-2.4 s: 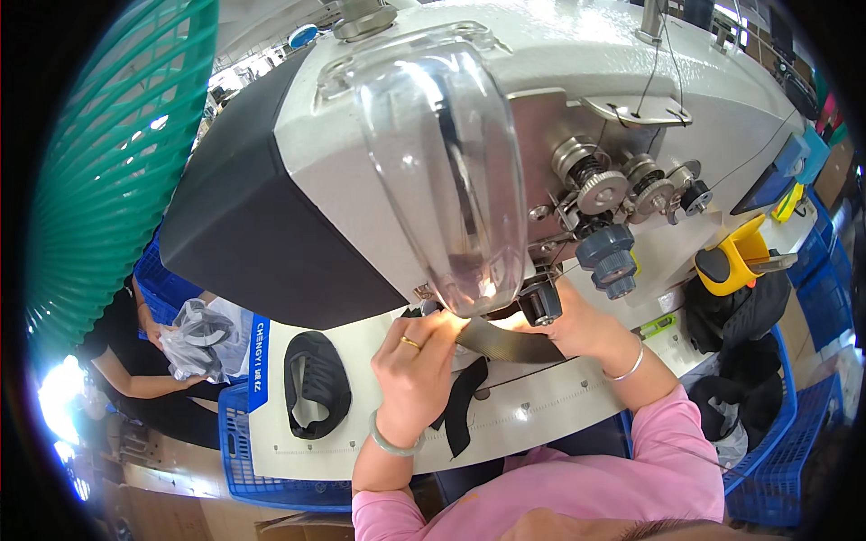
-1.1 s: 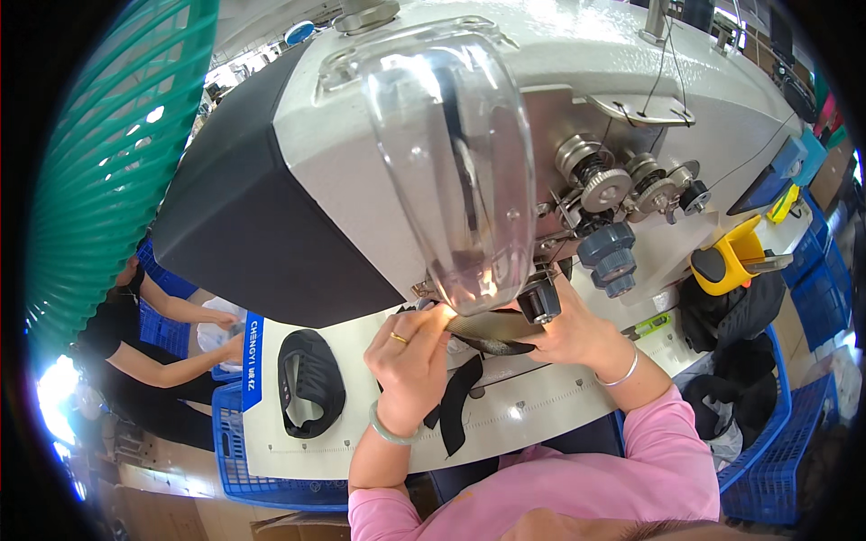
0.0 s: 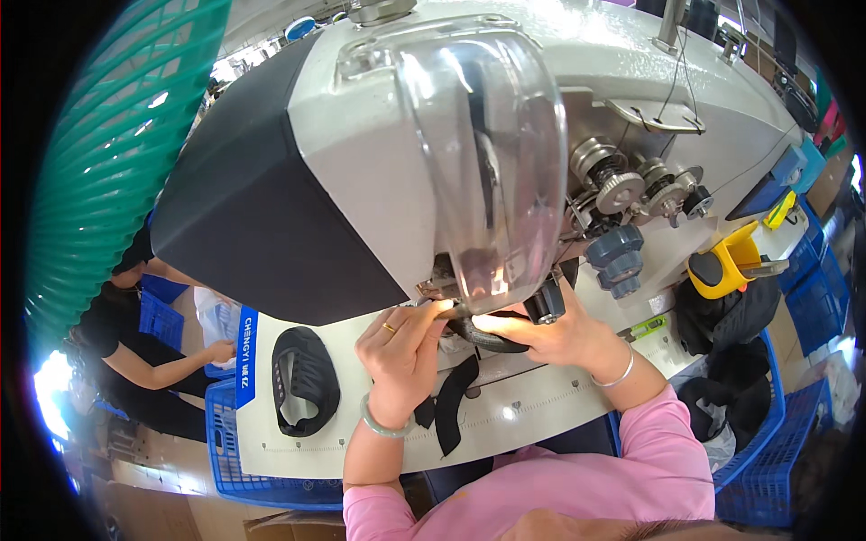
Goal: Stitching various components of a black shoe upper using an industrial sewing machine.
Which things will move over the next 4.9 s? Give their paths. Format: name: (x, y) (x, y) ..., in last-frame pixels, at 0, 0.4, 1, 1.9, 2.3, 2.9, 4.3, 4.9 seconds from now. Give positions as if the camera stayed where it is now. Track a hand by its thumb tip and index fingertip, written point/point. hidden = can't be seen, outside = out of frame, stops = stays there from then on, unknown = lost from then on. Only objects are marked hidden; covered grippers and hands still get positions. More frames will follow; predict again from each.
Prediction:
left hand: (437, 323)/(441, 305) (444, 334)/(455, 320) (442, 338)/(457, 315) (446, 333)/(446, 316) (447, 340)/(457, 326) (442, 332)/(450, 314) (436, 331)/(431, 327) (438, 323)/(435, 311)
right hand: (515, 328)/(483, 325) (510, 338)/(481, 320) (506, 338)/(480, 320) (515, 346)/(477, 318) (505, 349)/(483, 327) (507, 346)/(487, 328) (523, 344)/(477, 322) (511, 342)/(485, 304)

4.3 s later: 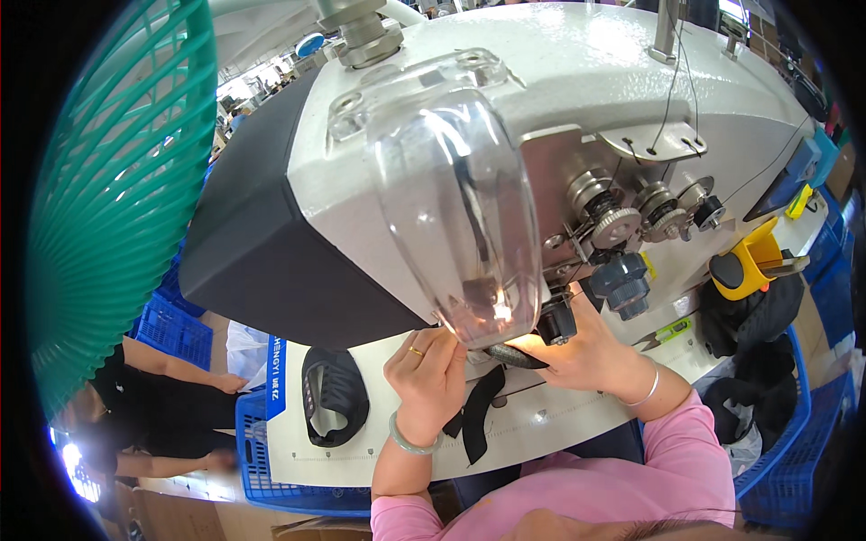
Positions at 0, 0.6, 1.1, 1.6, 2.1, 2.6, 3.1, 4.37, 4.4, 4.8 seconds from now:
black shoe upper with curved trim: (513, 356) (521, 356) (512, 356) (516, 356) (515, 349) (529, 341) (523, 333) (522, 342) stops
left hand: (461, 344)/(455, 341) (462, 336)/(458, 325) (465, 332)/(457, 319) (468, 356)/(479, 338) (471, 349)/(485, 327) (484, 352)/(493, 326) (480, 346)/(487, 321) (478, 351)/(487, 327) stops
right hand: (547, 353)/(500, 334) (536, 351)/(508, 315) (535, 353)/(501, 325) (541, 358)/(504, 342) (541, 351)/(496, 334) (546, 347)/(527, 329) (540, 343)/(521, 326) stops

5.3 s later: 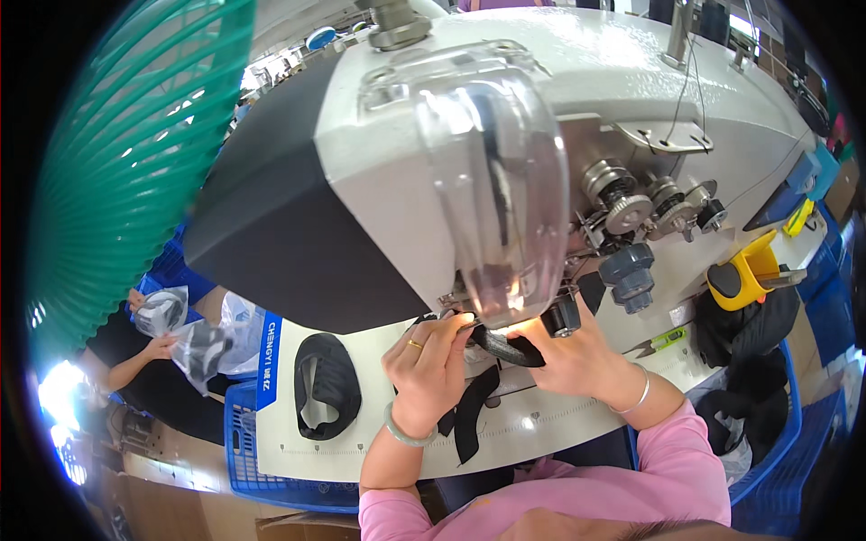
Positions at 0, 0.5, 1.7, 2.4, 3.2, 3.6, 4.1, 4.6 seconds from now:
left hand: (461, 326)/(459, 318) (457, 335)/(459, 325) (457, 341)/(463, 329) (463, 349)/(476, 334) (453, 345)/(451, 336) (461, 349)/(474, 333) (460, 351)/(470, 341) (457, 347)/(468, 330)
right hand: (537, 354)/(507, 326) (525, 361)/(486, 331) (522, 363)/(501, 330) (523, 369)/(487, 344) (520, 364)/(489, 327) (515, 367)/(489, 340) (523, 361)/(486, 339) (518, 363)/(505, 344)

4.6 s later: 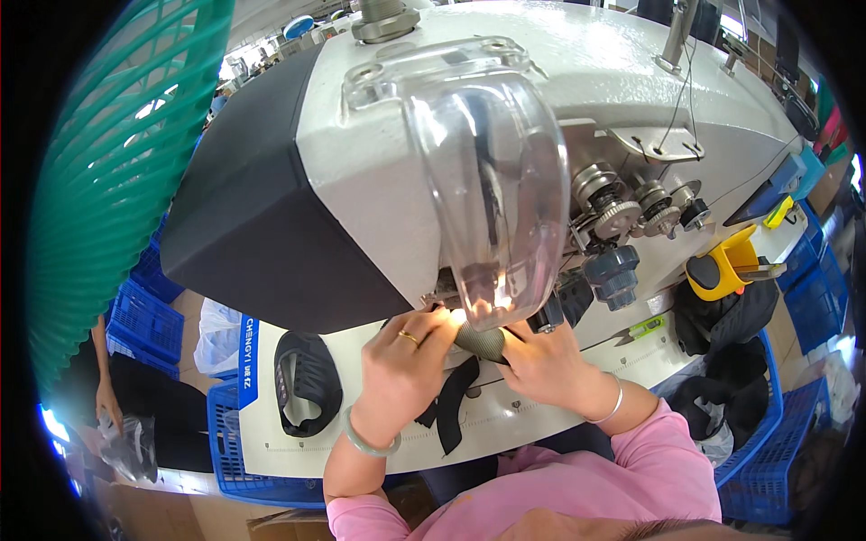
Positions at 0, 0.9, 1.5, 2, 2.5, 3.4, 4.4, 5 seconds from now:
black shoe upper with curved trim: (483, 342) (486, 350) (493, 352) (488, 357) (505, 356) (489, 342) (485, 347) (480, 337)
left hand: (439, 340)/(450, 323) (437, 339)/(446, 326) (438, 326)/(435, 314) (438, 329)/(439, 319) (439, 342)/(455, 325) (436, 341)/(451, 320) (441, 348)/(447, 334) (440, 338)/(454, 315)
right hand: (500, 354)/(487, 336) (504, 365)/(490, 345) (502, 355)/(474, 331) (488, 351)/(458, 326) (498, 364)/(474, 349) (499, 360)/(462, 336) (510, 360)/(499, 357) (503, 358)/(487, 350)

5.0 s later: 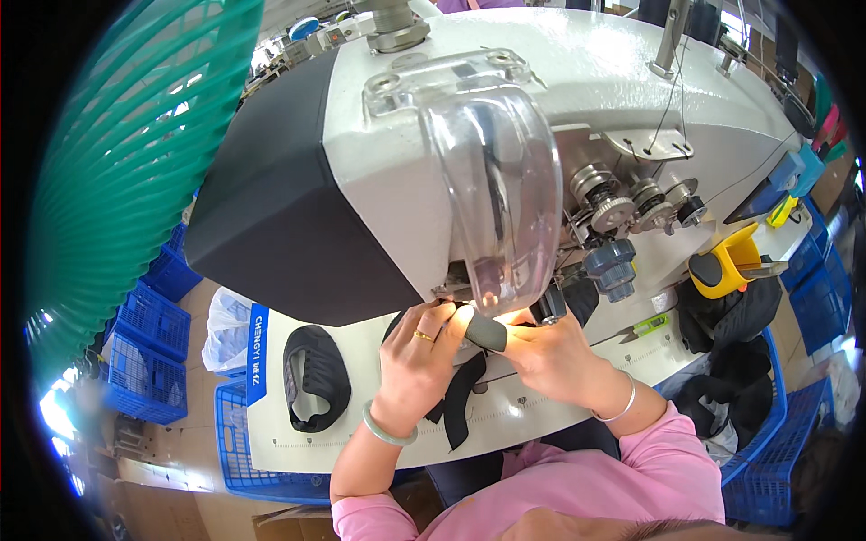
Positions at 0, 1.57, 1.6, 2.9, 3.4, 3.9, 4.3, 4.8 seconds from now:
right hand: (510, 354)/(494, 346) (502, 358)/(497, 338) (503, 359)/(499, 339) (501, 327)/(514, 309) (497, 329)/(509, 314) (492, 331)/(504, 316) stops

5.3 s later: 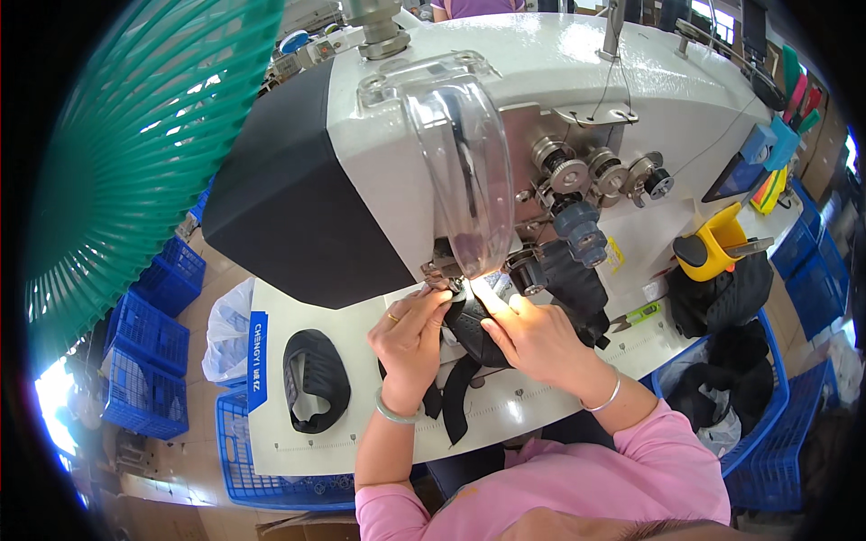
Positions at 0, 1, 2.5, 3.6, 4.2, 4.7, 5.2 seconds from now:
black shoe upper with curved trim: (475, 329) (475, 315) (484, 302) (449, 298) (415, 278) (296, 292) (489, 417)
left hand: (441, 307)/(441, 294) (439, 307)/(448, 295) (453, 310)/(449, 302) (462, 333)/(459, 303) (414, 270)/(413, 252) (277, 262)/(268, 250) (466, 367)/(463, 385)
right hand: (485, 327)/(489, 304) (481, 318)/(495, 305) (481, 280)/(471, 252) (498, 294)/(482, 278) (508, 284)/(493, 273) (505, 297)/(491, 280) (478, 372)/(490, 377)

